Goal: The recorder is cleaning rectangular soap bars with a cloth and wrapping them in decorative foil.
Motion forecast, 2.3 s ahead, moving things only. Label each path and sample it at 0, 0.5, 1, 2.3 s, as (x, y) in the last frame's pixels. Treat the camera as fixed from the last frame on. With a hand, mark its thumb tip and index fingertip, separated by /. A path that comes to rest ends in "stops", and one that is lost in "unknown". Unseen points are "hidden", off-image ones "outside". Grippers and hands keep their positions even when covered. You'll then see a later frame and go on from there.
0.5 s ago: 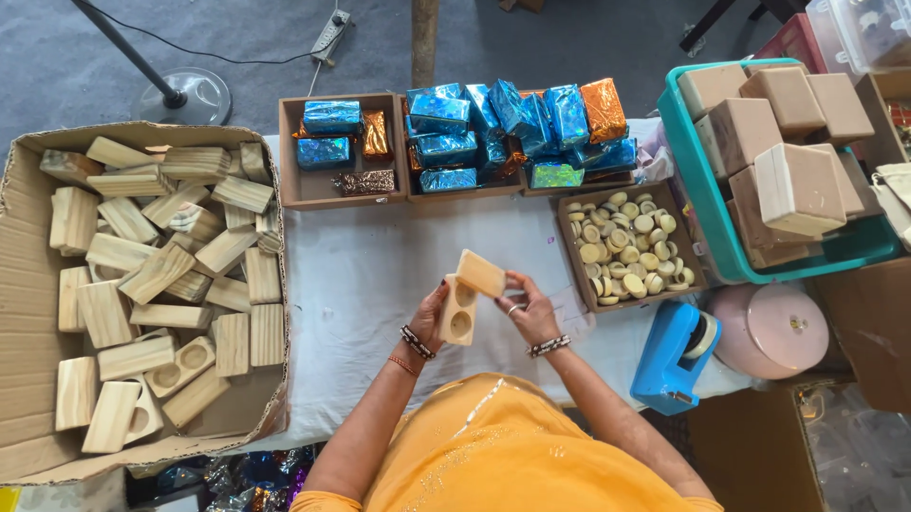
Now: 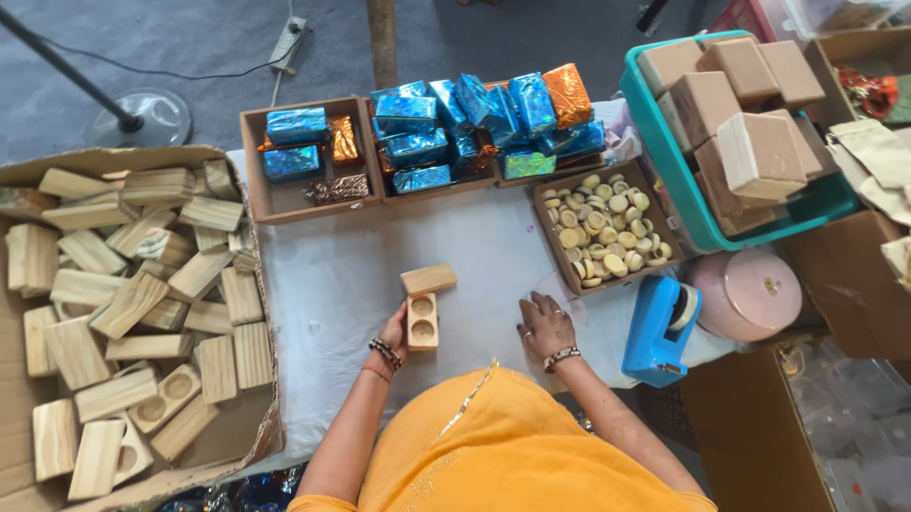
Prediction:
right hand: (518, 325)/(524, 302) (522, 322)/(525, 297) (601, 261)/(606, 248) (577, 248)/(582, 243)

